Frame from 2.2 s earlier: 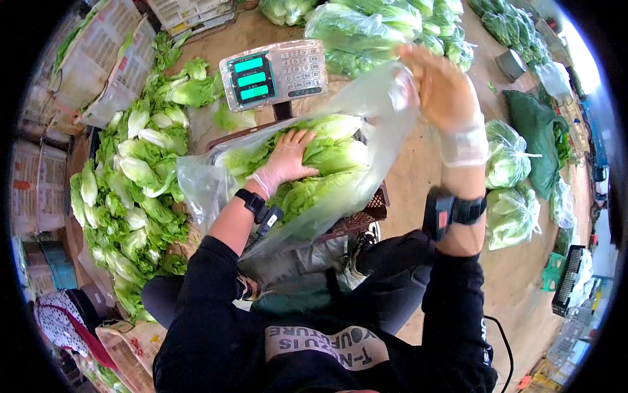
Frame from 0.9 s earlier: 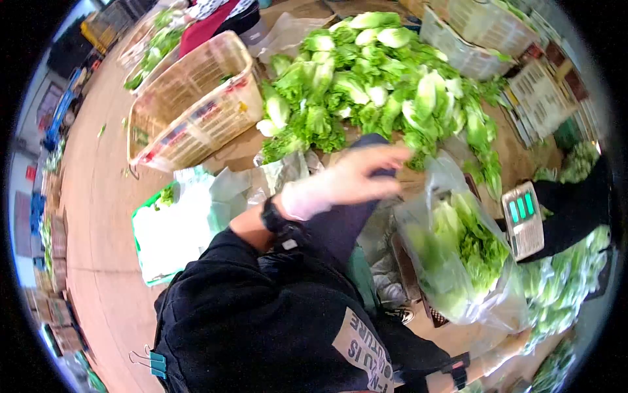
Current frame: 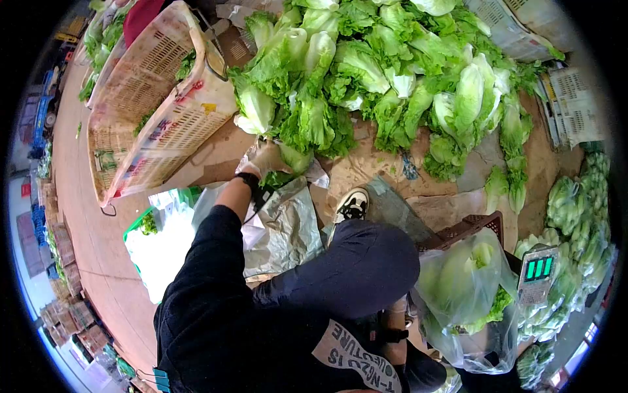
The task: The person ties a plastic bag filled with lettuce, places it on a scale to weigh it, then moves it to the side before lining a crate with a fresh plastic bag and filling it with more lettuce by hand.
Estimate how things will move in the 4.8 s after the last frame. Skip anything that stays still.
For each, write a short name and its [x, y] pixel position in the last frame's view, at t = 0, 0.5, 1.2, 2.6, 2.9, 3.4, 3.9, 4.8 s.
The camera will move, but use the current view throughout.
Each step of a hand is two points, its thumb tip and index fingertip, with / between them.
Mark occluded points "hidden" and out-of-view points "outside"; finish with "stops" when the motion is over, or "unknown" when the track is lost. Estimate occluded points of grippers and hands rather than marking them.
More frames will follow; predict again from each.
head of romaine lettuce: [292, 160] [299, 181] [327, 178] [387, 178] [399, 188] stops
head of romaine lettuce: [317, 64] [317, 64] [317, 64] [351, 75] [386, 166] [381, 173] [383, 172] [393, 175]
head of romaine lettuce: hidden hidden hidden hidden hidden [300, 63] [297, 63] [380, 166]
left hand: [286, 172]/[275, 144] [297, 186]/[295, 155] [335, 176]/[330, 159] [366, 75]/[364, 45] [410, 160]/[407, 143] [313, 31]/[291, 25] [308, 51]/[287, 41] [396, 147]/[395, 149]
right hand: [394, 255]/[387, 250] [373, 188]/[368, 186] [349, 181]/[346, 179] [402, 170]/[409, 164] [405, 177]/[424, 182] [405, 178]/[426, 184] [409, 175]/[426, 183] [412, 180]/[422, 183]

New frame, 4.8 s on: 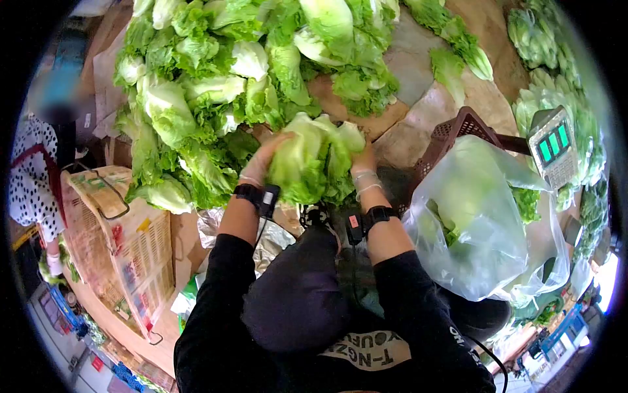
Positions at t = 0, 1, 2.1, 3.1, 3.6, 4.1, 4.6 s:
clear plastic bag: [483, 221] [483, 221] [483, 221] [477, 219] [490, 243] [495, 238] [490, 215]
head of romaine lettuce: [339, 159] hidden [475, 280] [498, 297] [506, 290] [536, 333] [536, 333]

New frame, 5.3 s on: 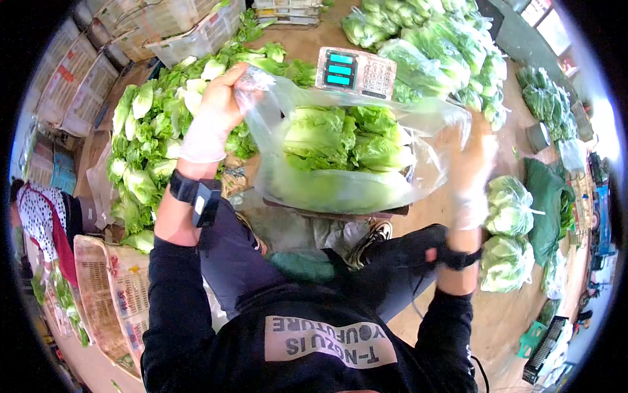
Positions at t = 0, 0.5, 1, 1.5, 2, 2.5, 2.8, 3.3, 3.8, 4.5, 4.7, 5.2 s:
head of romaine lettuce: hidden hidden hidden [153, 143] [144, 143] [193, 156] [197, 166] [225, 163] [255, 184] [256, 181] [249, 187] [192, 147]
head of romaine lettuce: hidden hidden hidden [159, 126] [159, 126] [159, 126] [165, 127] [207, 165] [243, 190] [240, 190] [234, 187] [178, 148]
head of romaine lettuce: hidden hidden [199, 109] [199, 109] [199, 109] [199, 109] [199, 109] [199, 109] [203, 114] [220, 122] stops
left hand: [240, 63]/[249, 64] [180, 143]/[183, 141] [134, 138]/[135, 137] [146, 125]/[140, 129] [140, 135]/[136, 138] [171, 155]/[177, 141] [161, 114]/[153, 124] [210, 161]/[202, 139] [198, 102]/[187, 108] [229, 171]/[229, 164] [230, 172]/[231, 171] [165, 157]/[174, 158]
right hand: [452, 127]/[462, 112] [225, 202]/[220, 180] [219, 171]/[220, 170] [221, 183]/[223, 182] [227, 185]/[231, 183] [198, 143]/[198, 147] [199, 162]/[207, 153] [219, 162]/[240, 152] [249, 190]/[273, 183] [251, 184]/[267, 177] [247, 183]/[259, 181] [198, 154]/[216, 128]

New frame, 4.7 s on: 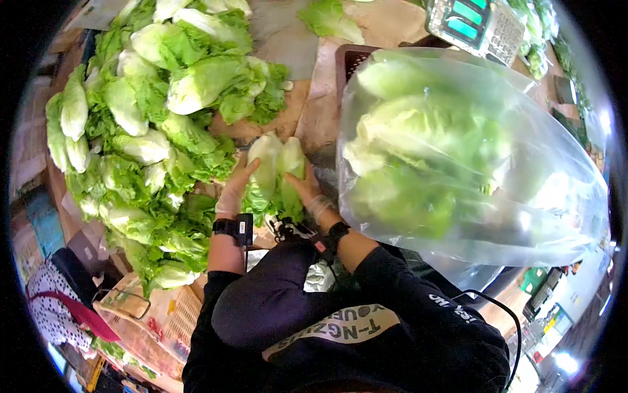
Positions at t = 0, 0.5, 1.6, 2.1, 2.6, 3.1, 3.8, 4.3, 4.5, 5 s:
clear plastic bag: [461, 157] [461, 157] [461, 157] [461, 157] [461, 157] [461, 157] [493, 174] [457, 146] stops
head of romaine lettuce: [290, 177] [191, 196] [451, 270] [531, 249] [504, 224] [501, 155] [509, 166] [499, 160] stops
head of romaine lettuce: [263, 175] [170, 220] [481, 295] [560, 310] [524, 233] [517, 148] [517, 151] hidden hidden hidden
left hand: [254, 159]/[249, 149] [153, 230]/[162, 202] [525, 306]/[512, 283] [537, 279]/[524, 210] [562, 240]/[544, 222] [516, 184]/[524, 145] [499, 199]/[523, 160] [195, 339]/[177, 305] [188, 199]/[196, 189] [167, 90]/[181, 84]
right hand: [287, 171]/[297, 156] [240, 251]/[248, 165] [481, 246]/[461, 228] [540, 335]/[568, 283] [516, 228]/[505, 203] [498, 184]/[492, 174] [588, 210]/[592, 191] [568, 247]/[560, 216] [487, 313]/[470, 287] [369, 240]/[354, 212]

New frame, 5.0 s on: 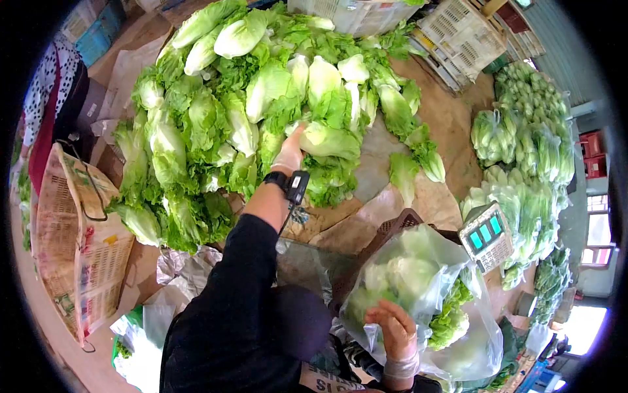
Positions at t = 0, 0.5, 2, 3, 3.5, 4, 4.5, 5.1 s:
head of romaine lettuce: [329, 142] [343, 212] [437, 351] outside outside outside outside [428, 392]
head of romaine lettuce: hidden hidden [330, 164] outside outside outside outside outside
left hand: [302, 122]/[307, 127] [348, 179]/[354, 164] [343, 132]/[329, 123] outside/[443, 387] outside outside outside/[417, 390] [438, 383]/[445, 387]
right hand: [389, 314]/[381, 299] [348, 216]/[382, 185] [461, 366]/[460, 337] outside outside outside outside outside/[464, 377]

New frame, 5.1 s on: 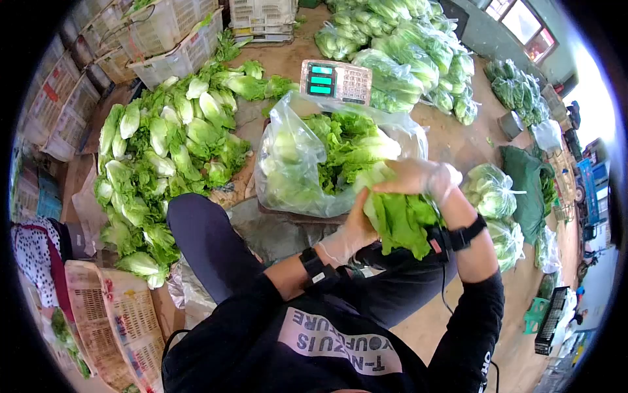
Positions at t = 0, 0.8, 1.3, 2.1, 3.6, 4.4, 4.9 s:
clear plastic bag: [334, 157] [334, 157] [334, 157] [343, 158] [328, 155] [333, 160] [305, 159]
head of romaine lettuce: [394, 208] [340, 150] [366, 153] [387, 157] [391, 166] [385, 161] [360, 126]
head of romaine lettuce: [388, 216] [335, 163] [355, 157] [378, 153] [379, 159] [374, 156] [352, 135]
left hand: [365, 182]/[395, 186] [347, 172]/[335, 152] [346, 168]/[349, 153] [359, 130]/[351, 116] [271, 152]/[261, 150] [275, 160]/[260, 146] [210, 131]/[236, 118]
right hand: [376, 186]/[394, 159] [350, 153]/[327, 112] [369, 158]/[368, 119] [411, 145]/[396, 130] [419, 160]/[397, 145] [416, 155]/[396, 140] [363, 137]/[384, 96]

